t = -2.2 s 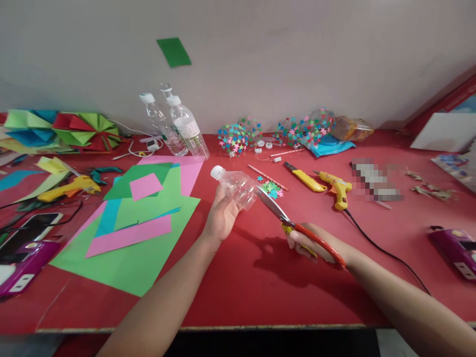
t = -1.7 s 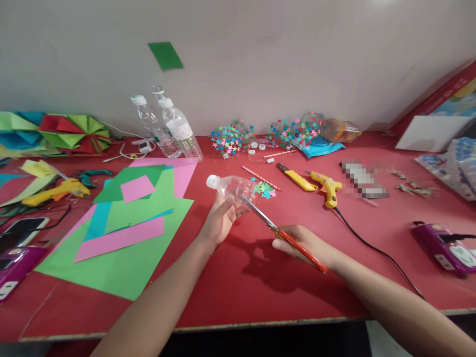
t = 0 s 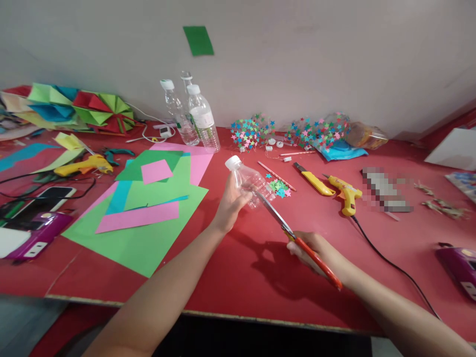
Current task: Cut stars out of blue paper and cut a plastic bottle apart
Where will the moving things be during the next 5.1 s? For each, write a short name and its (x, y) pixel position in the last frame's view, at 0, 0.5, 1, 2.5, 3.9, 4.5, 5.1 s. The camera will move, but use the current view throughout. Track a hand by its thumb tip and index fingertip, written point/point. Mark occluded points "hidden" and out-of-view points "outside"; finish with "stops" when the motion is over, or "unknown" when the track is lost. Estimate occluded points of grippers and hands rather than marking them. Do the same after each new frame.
clear plastic bottle top section with white cap: (248, 181) (249, 182) (252, 183) (258, 189) (265, 194) (269, 197) (268, 197)
left hand: (251, 191)/(243, 167) (250, 191)/(245, 168) (252, 192)/(247, 169) (262, 200)/(255, 172) (267, 211)/(260, 179) (272, 216)/(265, 183) (272, 215)/(266, 185)
right hand: (283, 250)/(302, 256) (282, 250)/(300, 256) (282, 250)/(300, 256) (282, 251)/(301, 256) (284, 245)/(301, 258) (286, 241)/(299, 258) (281, 246)/(303, 257)

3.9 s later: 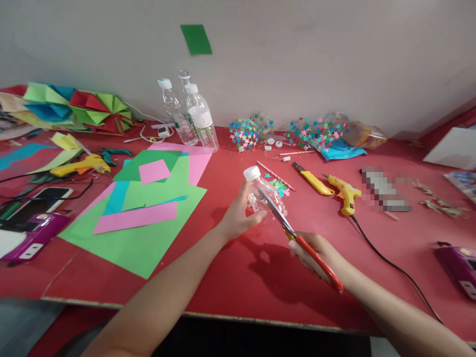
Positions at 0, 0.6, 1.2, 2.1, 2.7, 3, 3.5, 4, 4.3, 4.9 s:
clear plastic bottle top section with white cap: (264, 194) (268, 197) (267, 197) (243, 176) (241, 178) (246, 180) stops
left hand: (266, 211)/(259, 179) (271, 216)/(264, 183) (271, 215)/(265, 184) (248, 186)/(236, 162) (248, 184)/(236, 165) (254, 190)/(245, 168) (256, 192)/(248, 168) (257, 192)/(248, 168) (258, 192)/(249, 168) (252, 187)/(245, 166)
right hand: (283, 245)/(300, 258) (285, 241)/(298, 258) (280, 246)/(302, 257) (291, 244)/(300, 253) (286, 248)/(308, 252) stops

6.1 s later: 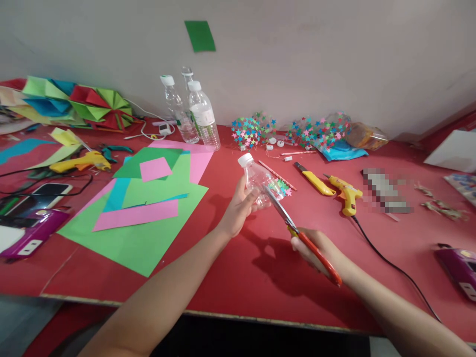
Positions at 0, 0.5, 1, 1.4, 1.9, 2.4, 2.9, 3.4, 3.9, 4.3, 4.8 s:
clear plastic bottle top section with white cap: (257, 182) (257, 182) (260, 184) (262, 185) (266, 188) (265, 187) (270, 191) (269, 190) (245, 177) (242, 177) (249, 179)
left hand: (258, 187)/(249, 166) (259, 188)/(251, 167) (262, 189)/(250, 169) (266, 193)/(255, 170) (268, 199)/(257, 172) (270, 200)/(258, 174) (271, 205)/(260, 177) (270, 203)/(259, 177) (246, 179)/(243, 165) (248, 182)/(241, 167) (254, 183)/(246, 168)

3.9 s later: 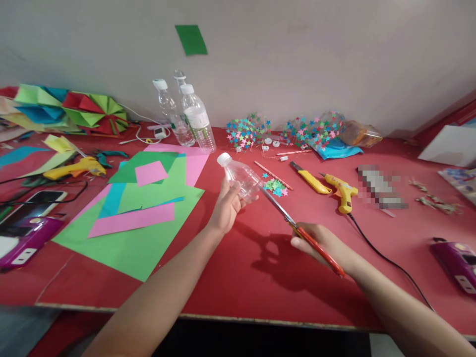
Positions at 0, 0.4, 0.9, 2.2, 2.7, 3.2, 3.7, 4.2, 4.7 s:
clear plastic bottle top section with white cap: (239, 178) (237, 178) (244, 180) (246, 180) (249, 181) (248, 181) (249, 182) (248, 182) (254, 184)
left hand: (240, 180)/(237, 166) (242, 183)/(236, 168) (248, 184)/(241, 169) (253, 187)/(243, 166) (257, 190)/(245, 167) (255, 190)/(243, 166) (257, 192)/(244, 168) (257, 191)/(244, 168) (262, 196)/(249, 170)
right hand: (286, 243)/(306, 247) (283, 246)/(306, 248) (283, 245)/(304, 249) (282, 240)/(299, 250) stops

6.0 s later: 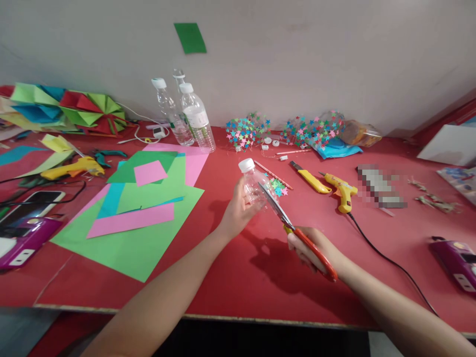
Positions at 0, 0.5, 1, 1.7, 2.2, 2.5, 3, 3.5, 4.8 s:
clear plastic bottle top section with white cap: (256, 185) (263, 191) (262, 191) (260, 192) (244, 183) (245, 187) (251, 189) (255, 192) (248, 186)
scissors with red and yellow handles: (293, 229) (294, 228) (294, 228) (294, 227) (301, 220) (298, 217) (301, 217) (303, 215) (299, 225)
left hand: (266, 200)/(250, 173) (270, 208)/(255, 178) (270, 208)/(252, 178) (269, 206)/(251, 178) (249, 186)/(239, 171) (250, 187)/(245, 176) (254, 190)/(253, 180) (255, 193)/(254, 181) (248, 186)/(245, 176)
right hand: (285, 233)/(295, 250) (286, 231)/(292, 250) (281, 233)/(297, 250) (281, 234)/(297, 248) (287, 228)/(295, 240) (285, 224)/(291, 234) (290, 220)/(292, 231) (291, 218)/(292, 230) (290, 242)/(293, 242)

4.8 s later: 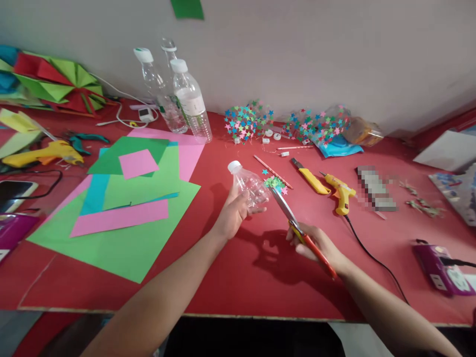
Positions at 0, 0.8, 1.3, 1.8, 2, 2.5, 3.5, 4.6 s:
clear plastic bottle top section with white cap: (249, 186) (243, 185) (248, 188) (237, 181) (231, 178) stops
scissors with red and yellow handles: (300, 230) (296, 235) (298, 232) (285, 219) (278, 214) (283, 220) (283, 224) (282, 224)
left hand: (250, 189)/(245, 174) (246, 187)/(243, 173) (253, 191)/(246, 173) (244, 185)/(235, 167) (239, 181)/(229, 165) (241, 180)/(229, 167) (242, 182)/(231, 170) (243, 185)/(232, 173)
right hand: (291, 249)/(292, 245) (287, 251)/(301, 253) (296, 239)/(295, 254) (280, 226)/(283, 240) (273, 223)/(277, 234) (276, 229)/(284, 241) (274, 233)/(285, 243) (274, 234)/(290, 243)

